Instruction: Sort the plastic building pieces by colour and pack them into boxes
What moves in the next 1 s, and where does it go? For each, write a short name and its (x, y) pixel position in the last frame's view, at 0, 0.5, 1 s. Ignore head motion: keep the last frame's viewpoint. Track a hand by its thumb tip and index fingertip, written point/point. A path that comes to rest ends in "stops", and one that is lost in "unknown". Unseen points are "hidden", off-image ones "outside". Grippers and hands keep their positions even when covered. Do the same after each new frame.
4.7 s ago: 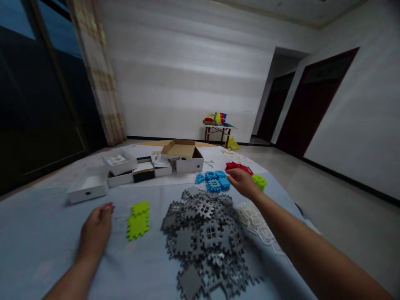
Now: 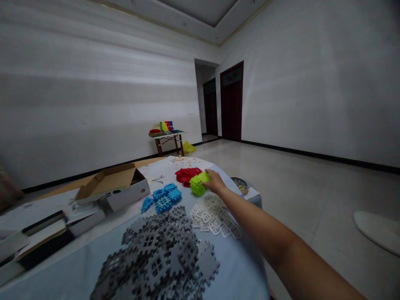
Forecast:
right hand: (203, 184)/(204, 171) (202, 175)/(205, 166) (135, 248)/(128, 234)

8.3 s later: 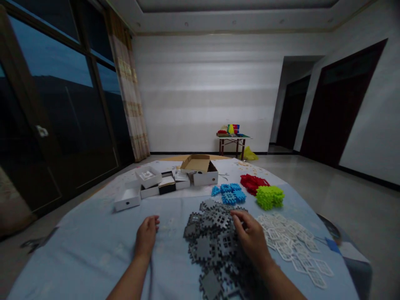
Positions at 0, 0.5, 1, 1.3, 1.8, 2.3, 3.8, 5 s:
left hand: (155, 217)/(159, 218) (159, 217)/(164, 218) (162, 217)/(164, 218) (162, 217)/(164, 221) (160, 219)/(162, 222) (202, 179)/(204, 176) (202, 180)/(203, 177) unknown
right hand: (237, 219)/(232, 215) (251, 219)/(247, 213) (252, 216)/(246, 212) (248, 220)/(244, 215) (247, 221)/(243, 216) (247, 218)/(243, 214) (249, 219)/(244, 215) (250, 220)/(247, 216)

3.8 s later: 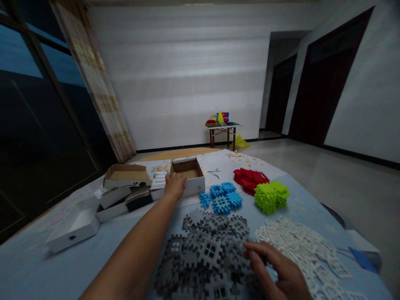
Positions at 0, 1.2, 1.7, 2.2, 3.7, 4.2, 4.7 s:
large white and yellow cardboard box: (187, 176) hidden (57, 287) (57, 287) hidden outside outside
small white box: (74, 228) (74, 228) (93, 218) (110, 210) (102, 221) stops
right hand: (252, 258)/(243, 249) (253, 257)/(248, 245) (249, 251)/(247, 242) (249, 251)/(247, 242) (199, 283)/(204, 230) (202, 270)/(201, 236) (199, 266)/(200, 235)

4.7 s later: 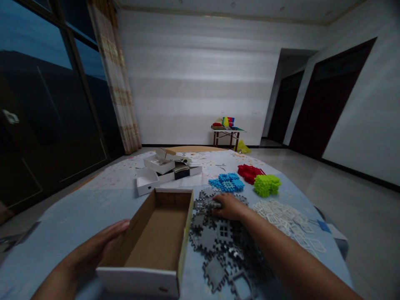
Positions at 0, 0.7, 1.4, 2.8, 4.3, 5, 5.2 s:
large white and yellow cardboard box: (156, 240) (156, 241) (168, 235) stops
handful of grey pieces: (217, 207) (212, 205) (213, 205) (216, 195) (172, 235) stops
left hand: (128, 223)/(135, 226) (141, 209)/(144, 201) (140, 219)/(145, 215) (149, 207)/(156, 201) (156, 203)/(160, 194) stops
right hand: (214, 215)/(213, 200) (207, 218)/(204, 200) (215, 213)/(206, 202) (229, 196)/(221, 191) (225, 227)/(228, 205) (228, 218)/(228, 201) (226, 218)/(225, 201)

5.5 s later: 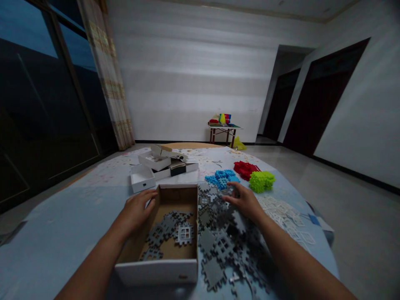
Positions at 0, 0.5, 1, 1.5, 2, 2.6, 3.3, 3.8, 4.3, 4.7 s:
few grey pieces: (227, 193) (192, 190) (185, 210) (185, 210) (185, 210) (185, 210) hidden hidden hidden hidden
handful of grey pieces: hidden hidden hidden hidden (231, 216) (240, 202) (189, 219) (183, 217) stops
right hand: (224, 201)/(225, 188) (182, 175)/(189, 163) (223, 205)/(220, 194) (236, 249)/(232, 214) (230, 221)/(229, 203) (244, 196)/(236, 192) (203, 170)/(193, 170) (213, 210)/(217, 196) (217, 222)/(217, 200) (221, 209)/(218, 200)

